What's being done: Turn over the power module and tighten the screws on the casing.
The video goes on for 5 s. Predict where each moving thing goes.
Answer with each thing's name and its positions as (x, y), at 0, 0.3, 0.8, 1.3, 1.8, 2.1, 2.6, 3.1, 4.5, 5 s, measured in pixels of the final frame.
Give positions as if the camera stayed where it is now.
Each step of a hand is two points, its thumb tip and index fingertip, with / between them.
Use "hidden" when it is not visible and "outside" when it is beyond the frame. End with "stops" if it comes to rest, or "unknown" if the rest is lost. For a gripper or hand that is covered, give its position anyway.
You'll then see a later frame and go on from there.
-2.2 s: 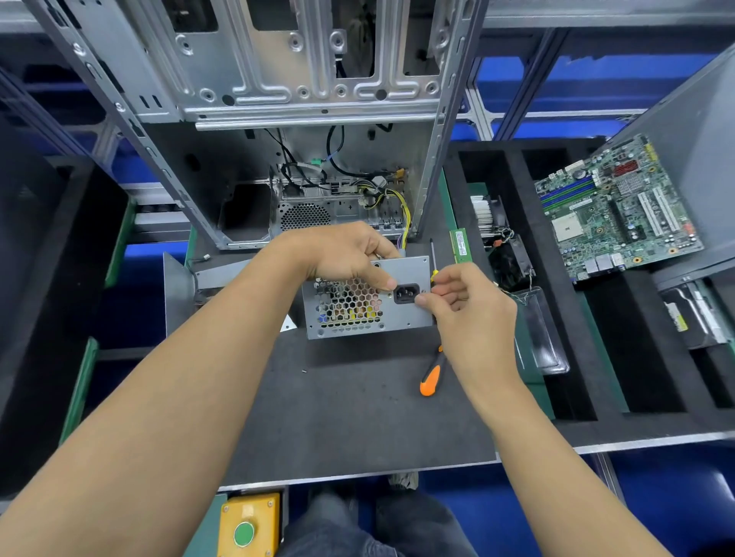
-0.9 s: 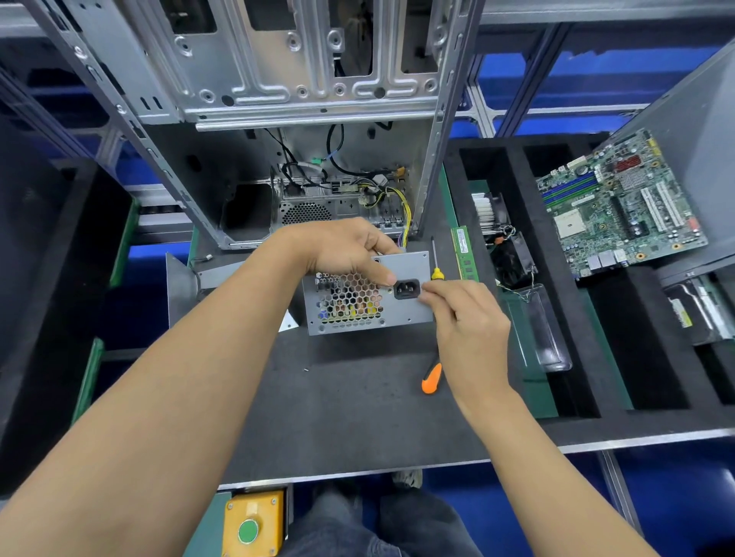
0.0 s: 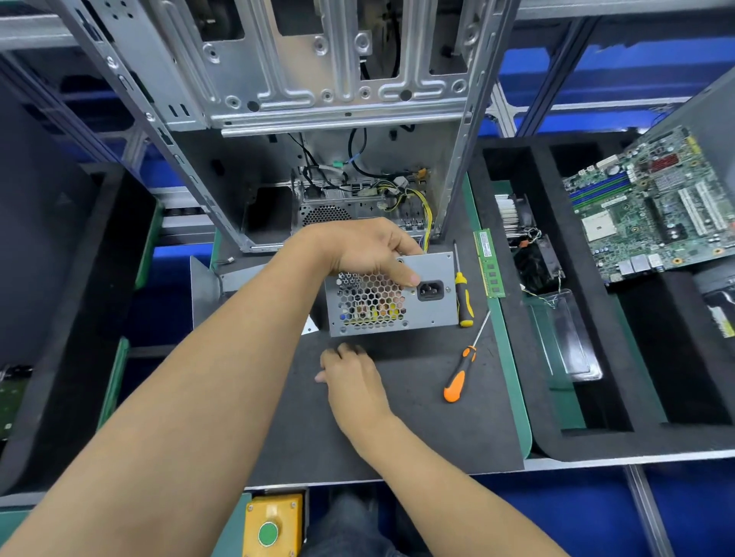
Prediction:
silver power supply unit: (392, 295) (391, 294) (390, 292) (390, 291) (389, 291) (389, 290) (388, 287) (388, 280) stops
yellow and black screwdriver: (463, 292) (463, 292) (463, 292) (463, 292) (463, 292) (463, 292) (463, 292) (537, 263) (564, 279) (560, 281)
small silver screw: hidden hidden (417, 287) (412, 287) (413, 289) (412, 287) (412, 283) (413, 275) stops
left hand: (412, 284)/(423, 279) (413, 282)/(424, 279) (415, 281)/(423, 278) (417, 277)/(420, 277) (416, 277)/(421, 277) (415, 276)/(424, 276) (412, 272)/(421, 271) (415, 266)/(418, 266) (411, 263)/(422, 263) (408, 263)/(418, 264)
right hand: (323, 368)/(330, 364) (338, 377)/(332, 374) (435, 288)/(426, 286) (413, 287)/(416, 286) (413, 287)/(428, 288) (428, 286)/(448, 280) (450, 297)/(468, 294) (537, 281)/(535, 276) (561, 310)/(568, 310) (550, 303)/(552, 307)

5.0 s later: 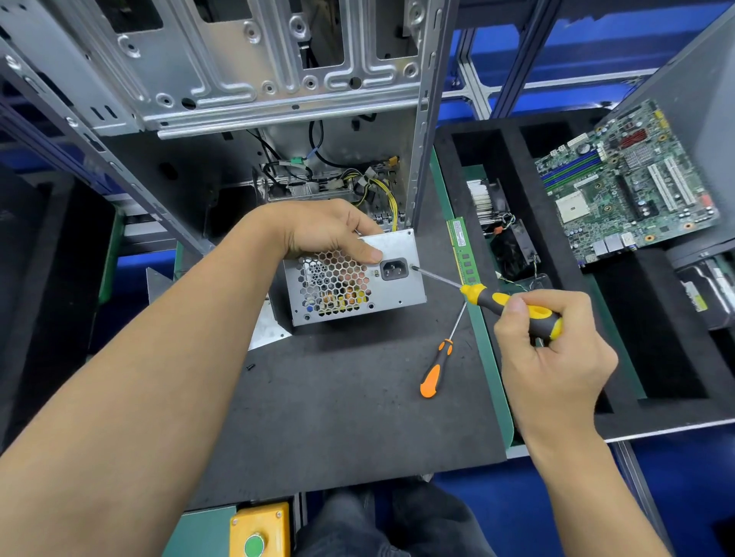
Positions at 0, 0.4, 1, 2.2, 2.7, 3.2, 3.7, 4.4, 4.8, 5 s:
silver power supply unit: (355, 278) (354, 280) (354, 277) (355, 274) (355, 272) (356, 271) (369, 286) (366, 306) stops
yellow and black screwdriver: (491, 300) (473, 260) (437, 262) (434, 243) (423, 244) (422, 219) (457, 175) (441, 210) (451, 211) (453, 216)
left hand: (375, 261)/(386, 261) (376, 265)/(387, 261) (380, 267)/(384, 273) (378, 260)/(382, 270) (379, 256)/(383, 266) (376, 253)/(379, 262) (382, 266)/(395, 264) (377, 290)/(392, 268) (379, 299)/(396, 274) (383, 299)/(392, 278)
right hand: (516, 298)/(519, 301) (467, 243)/(492, 247) (448, 240)/(462, 239) (422, 237)/(443, 218) (424, 214)/(464, 213) (418, 229)/(425, 211) (440, 175)/(459, 149) (424, 217)/(430, 206) (436, 204)/(453, 189) (436, 204)/(453, 192)

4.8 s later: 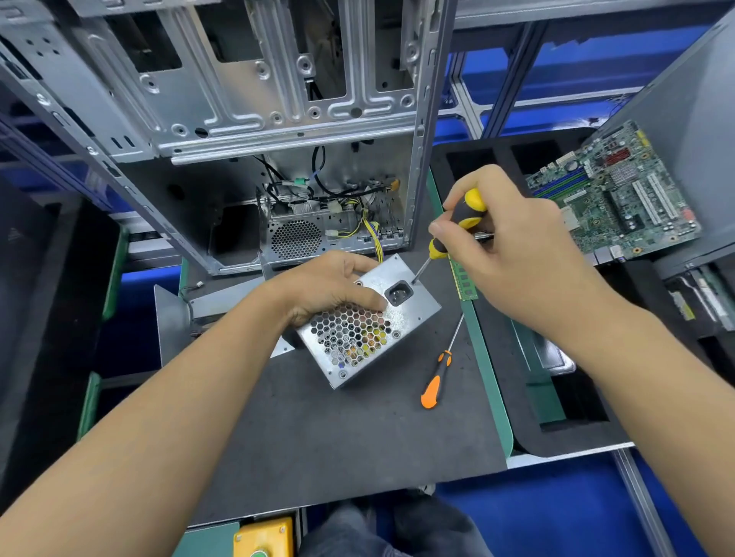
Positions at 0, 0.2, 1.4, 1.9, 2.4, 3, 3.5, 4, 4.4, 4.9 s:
yellow and black screwdriver: (448, 235) (448, 239) (452, 273) (452, 276) (452, 279) (416, 267) (403, 261) (396, 271) (393, 273) (402, 261)
left hand: (380, 313)/(396, 288) (384, 312)/(392, 292) (376, 309)/(390, 289) (378, 308)/(392, 291) (378, 308)/(391, 292) (376, 307)/(391, 293) (375, 303)/(391, 290) (376, 302)/(388, 289) (379, 301)/(390, 288) (373, 299)/(385, 290)
right hand: (434, 225)/(449, 210) (434, 225)/(449, 213) (452, 250)/(466, 249) (457, 253)/(469, 251) (458, 258)/(471, 253) (394, 251)/(401, 234) (393, 253)/(395, 242) (380, 239)/(396, 230) (383, 242)/(394, 225) (399, 255)/(400, 250)

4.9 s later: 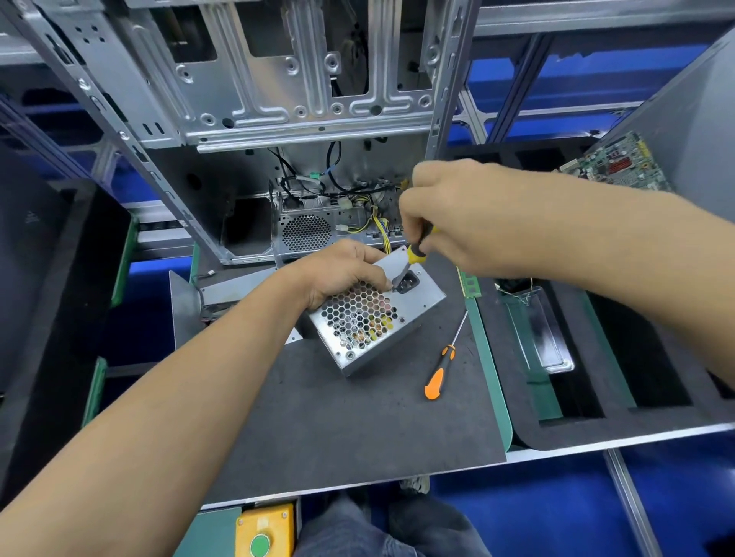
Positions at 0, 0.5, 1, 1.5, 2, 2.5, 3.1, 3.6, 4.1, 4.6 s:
yellow and black screwdriver: (418, 249) (405, 260) (414, 254) (413, 247) (414, 256) (406, 254) (410, 246) (415, 253) (406, 264) (489, 210)
right hand: (415, 244)/(417, 239) (399, 227)/(421, 224) (395, 226)/(438, 219) (409, 243)/(408, 233) (389, 226)/(424, 220) (394, 239)/(396, 240) (399, 250)/(395, 237) (398, 226)/(426, 226) (399, 234)/(422, 229) (487, 171)/(503, 193)

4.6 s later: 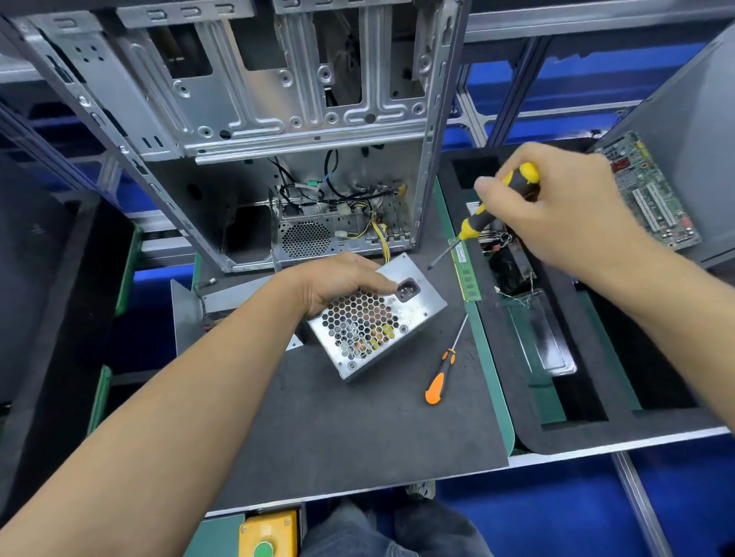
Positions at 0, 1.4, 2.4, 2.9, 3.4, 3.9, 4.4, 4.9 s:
silver power supply unit: (376, 316) (374, 314) (375, 316) (375, 315) (376, 315) (387, 330) (387, 327) (348, 324)
yellow and black screwdriver: (482, 216) (462, 244) (464, 246) (444, 261) (454, 251) (501, 234) (516, 298) (461, 302)
left hand: (394, 292)/(397, 298) (401, 289)/(397, 297) (400, 287)/(398, 296) (400, 287)/(399, 296) (402, 288)/(401, 296) (413, 300)/(408, 305) (431, 345)/(412, 346) (333, 408)/(354, 388)
right hand: (480, 178)/(496, 199) (462, 240)/(462, 233) (467, 224)/(471, 227) (413, 236)/(477, 239) (422, 245)/(466, 237) (530, 177)/(574, 231) (546, 294)/(526, 311) (455, 317)/(450, 325)

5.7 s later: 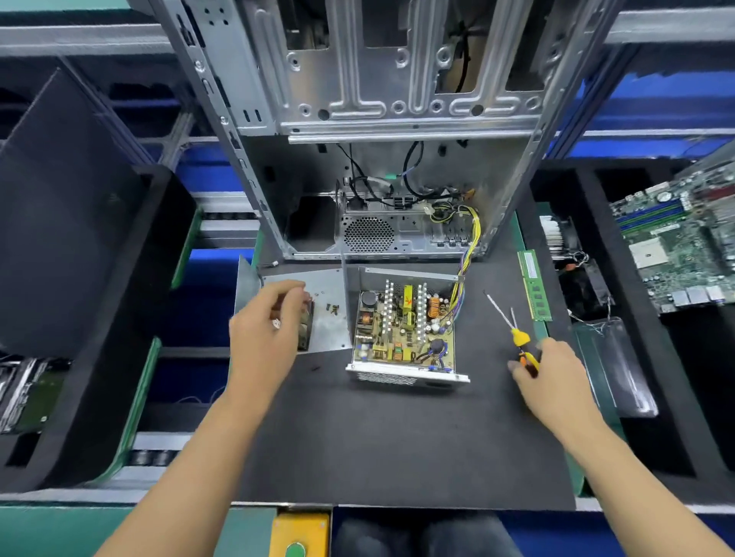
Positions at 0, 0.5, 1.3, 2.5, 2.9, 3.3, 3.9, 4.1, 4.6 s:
yellow and black screwdriver: (521, 341) (507, 323) (488, 260) (466, 320) (468, 326) (460, 321) (455, 348) (461, 341) (461, 334)
orange and black screwdriver: (525, 359) hidden hidden (538, 402) stops
black cooling fan: (296, 322) (298, 324) (392, 273) (380, 337) (392, 357) stops
left hand: (297, 293)/(310, 290) (297, 345)/(307, 289) (370, 241)/(400, 256) (359, 348)/(394, 325) (387, 368)/(390, 335) (398, 360)/(404, 319) (393, 352)/(394, 341) (392, 353)/(390, 344) (394, 356)/(391, 348)
right hand: (513, 362)/(534, 367) (497, 326)/(512, 353) (419, 303)/(435, 273) (449, 345)/(474, 342) (452, 350)/(467, 348) (446, 348)/(465, 343) (463, 363)/(464, 353) (463, 355)/(477, 352) (457, 351)/(472, 347)

